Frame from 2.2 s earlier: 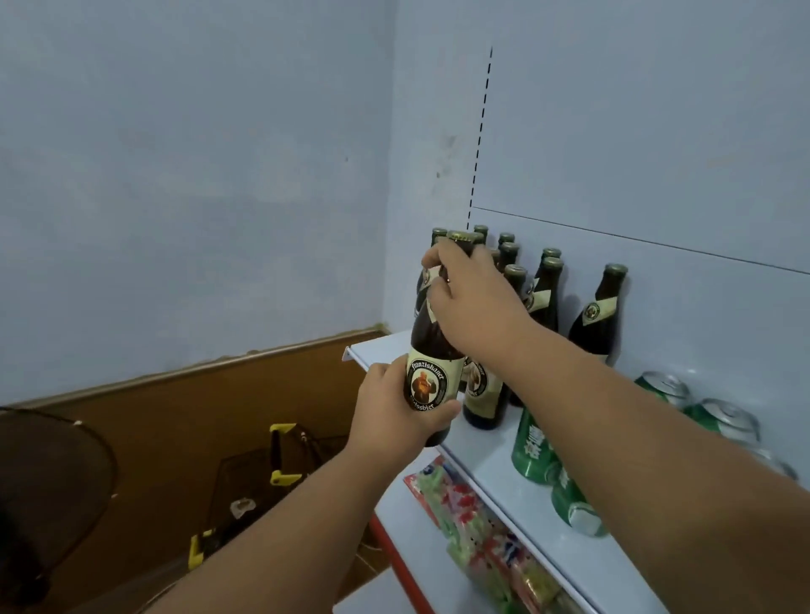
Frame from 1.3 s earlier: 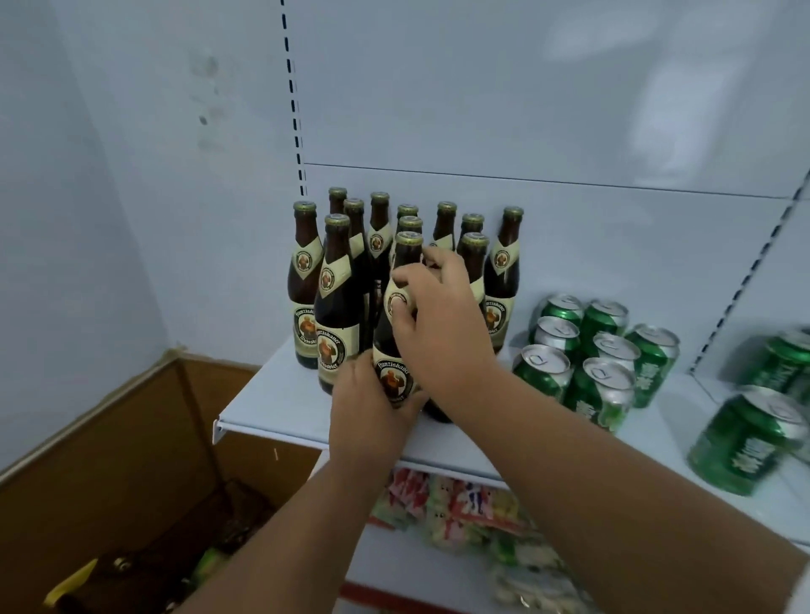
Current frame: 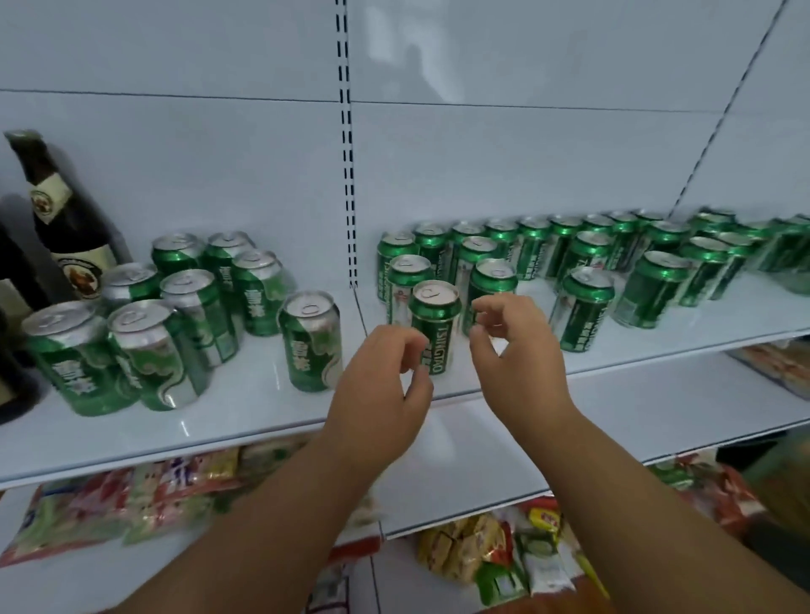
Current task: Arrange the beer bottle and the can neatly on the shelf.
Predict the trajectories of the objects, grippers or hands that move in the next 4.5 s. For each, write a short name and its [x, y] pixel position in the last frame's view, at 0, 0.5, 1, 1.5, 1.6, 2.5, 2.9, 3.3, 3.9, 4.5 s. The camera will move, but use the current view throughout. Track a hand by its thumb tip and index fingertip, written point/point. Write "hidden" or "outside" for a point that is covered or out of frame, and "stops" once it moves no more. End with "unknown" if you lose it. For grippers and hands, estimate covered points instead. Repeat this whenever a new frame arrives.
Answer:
green Tsingtao can: [408, 289] [408, 289] [412, 283] [400, 283] [404, 285] [434, 240] [429, 280] [433, 280] [434, 303] [434, 303]
green Tsingtao can: [434, 327] [434, 327] [434, 327] [434, 327] [434, 327] [434, 327] [434, 327] [431, 332] [516, 234] [501, 290]
left hand: [419, 367]/[425, 349] [492, 316]/[501, 307] [424, 274]/[427, 250] [411, 252]/[410, 238] [415, 253]/[416, 239] [442, 208]/[439, 186] [441, 276]/[443, 243] [446, 269]/[455, 252] [552, 199]/[551, 174] [563, 260]/[556, 235]
right hand: [474, 326]/[471, 304] [527, 306]/[528, 278] [469, 274]/[449, 268] [460, 265]/[446, 270] [454, 270]/[446, 277] [416, 248]/[444, 222] [487, 265]/[480, 249] [442, 312]/[456, 288] [537, 222]/[550, 189] [602, 238]/[585, 227]

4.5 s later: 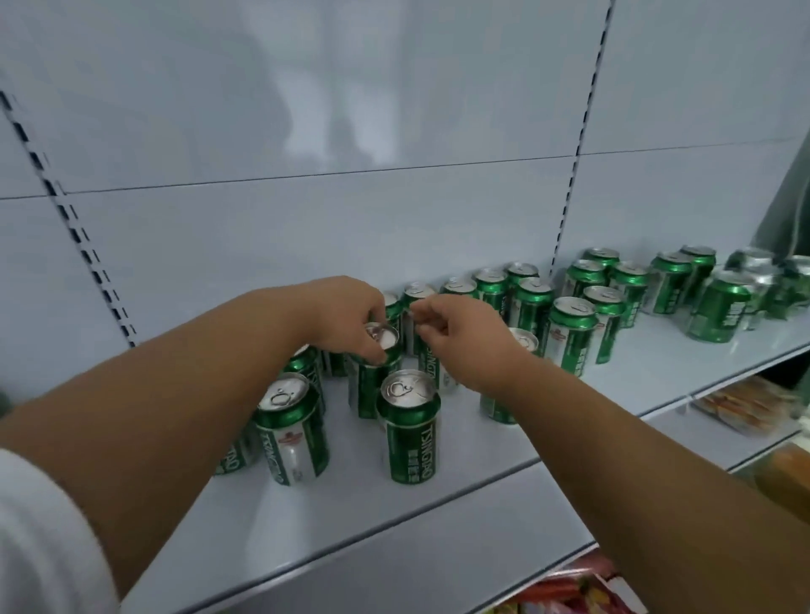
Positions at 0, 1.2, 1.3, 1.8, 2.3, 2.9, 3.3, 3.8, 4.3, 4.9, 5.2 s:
green Tsingtao can: [373, 371] hidden hidden hidden hidden [378, 338] stops
green and silver Snow beer can: [719, 306] [719, 306] [719, 306] [719, 306] [743, 300] outside outside outside outside hidden hidden
left hand: [385, 358]/[381, 323] [759, 361]/[771, 350] [793, 364]/[800, 350] [738, 338]/[731, 312] [790, 319]/[725, 279] outside outside outside outside [532, 543]/[515, 493] outside
right hand: [426, 326]/[409, 313] outside outside [765, 294]/[750, 270] [771, 271]/[770, 255] outside unknown

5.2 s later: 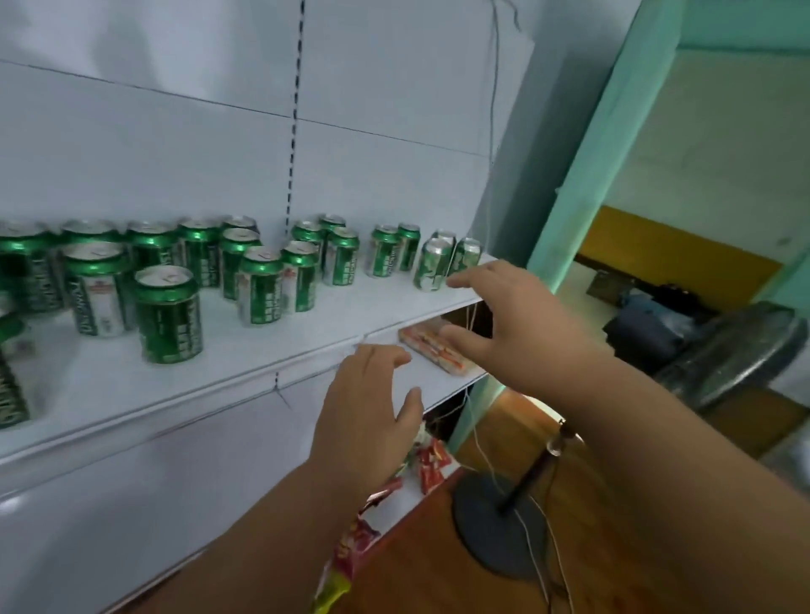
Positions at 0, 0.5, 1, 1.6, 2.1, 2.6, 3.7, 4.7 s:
green and silver Snow beer can: [432, 265] [432, 265] [431, 271] [360, 313] outside outside outside hidden
left hand: [418, 388]/[409, 357] [445, 299]/[439, 280] [444, 276]/[435, 264] [405, 312]/[385, 300] [112, 470]/outside outside outside [436, 264]/[440, 236]
right hand: [439, 325]/[441, 275] [456, 270]/[459, 243] [437, 261]/[454, 253] [391, 263]/[366, 266] outside outside outside [453, 252]/[451, 229]

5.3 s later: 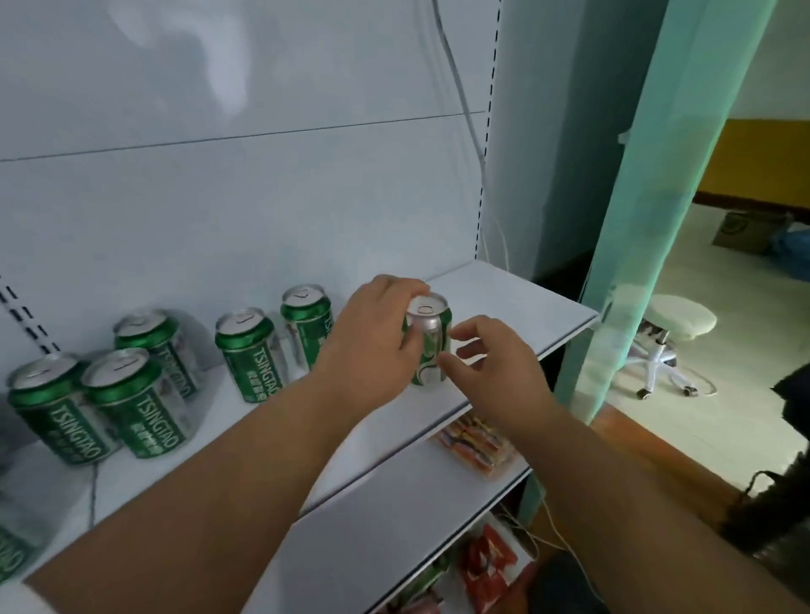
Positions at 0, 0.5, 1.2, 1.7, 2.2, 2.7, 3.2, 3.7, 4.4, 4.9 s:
left hand: [414, 324]/[424, 286] [441, 305]/[442, 270] unknown
right hand: [435, 353]/[448, 336] [417, 339]/[422, 300] unknown

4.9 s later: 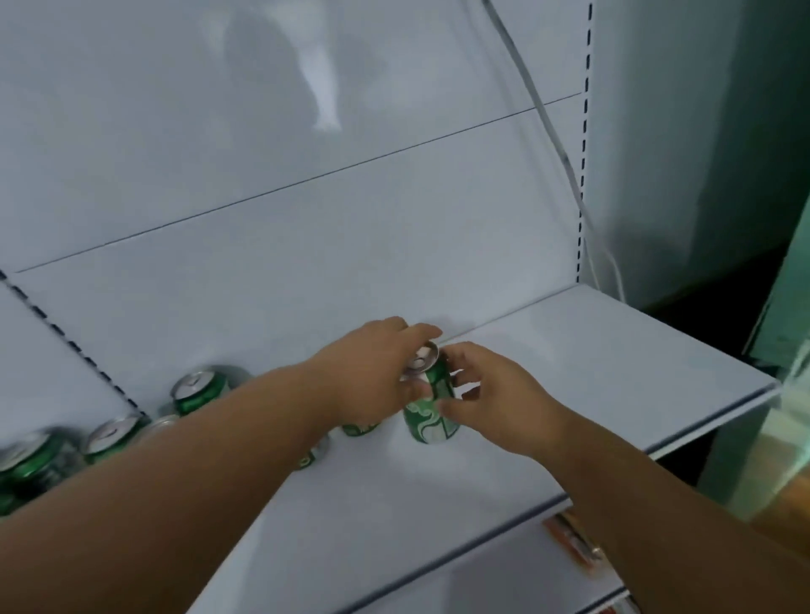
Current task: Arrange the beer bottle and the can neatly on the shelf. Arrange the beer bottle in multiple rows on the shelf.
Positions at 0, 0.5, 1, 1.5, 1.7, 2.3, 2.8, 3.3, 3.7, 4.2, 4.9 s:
green and silver Snow beer can: [429, 396] [90, 423] hidden outside outside outside outside outside outside outside hidden
left hand: [430, 382]/[441, 328] [40, 413]/[63, 351] unknown
right hand: [435, 405]/[431, 359] [51, 518]/[75, 425] unknown

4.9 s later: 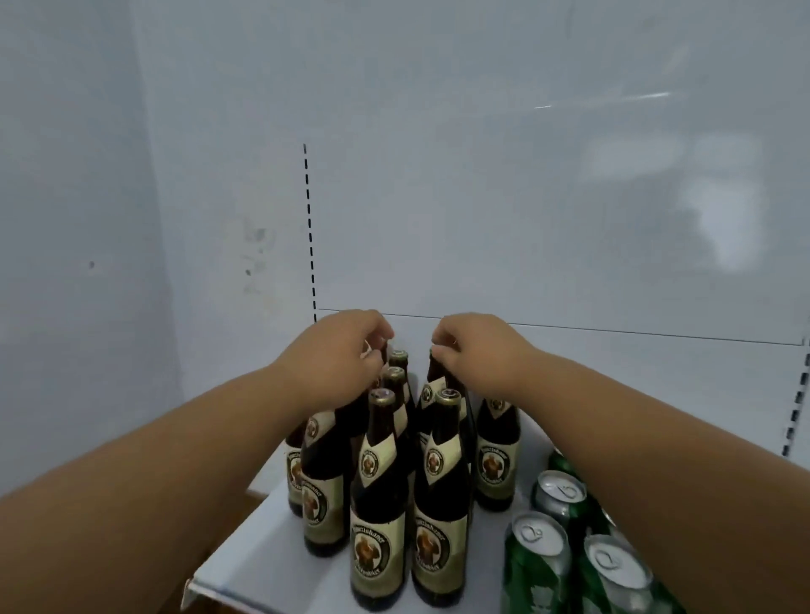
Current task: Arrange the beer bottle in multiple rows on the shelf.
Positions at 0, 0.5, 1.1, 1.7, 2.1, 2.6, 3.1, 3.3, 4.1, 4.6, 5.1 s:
brown beer bottle with cream label: hidden [336, 366] [341, 368] [361, 365] [368, 354] [368, 354] [368, 354] [368, 354] hidden hidden hidden
brown beer bottle with cream label: [496, 443] [496, 443] [496, 443] [496, 443] [496, 443] [496, 443] [496, 443] [500, 398] [486, 394] [474, 387] hidden
brown beer bottle with cream label: hidden [450, 410] [450, 410] [450, 410] [450, 410] [450, 410] [450, 410] [450, 410] [450, 410] [448, 411] [478, 422]
left hand: [377, 347]/[393, 334] [341, 321]/[347, 309] [355, 348]/[358, 348] [371, 350]/[376, 351] [389, 347]/[404, 334] [406, 349]/[412, 341] [405, 350]/[413, 342] [425, 344]/[433, 335] [447, 357]/[455, 344] [456, 379]/[475, 370] [483, 377]/[475, 364]
right hand: [434, 344]/[435, 347] [375, 326]/[380, 312] [377, 348]/[384, 339] [396, 350]/[400, 339] [426, 370]/[436, 354] [440, 364]/[429, 355] [442, 361]/[442, 333] [483, 362]/[489, 348] [480, 369]/[479, 359] [486, 423]/[480, 417] [477, 454]/[489, 428]

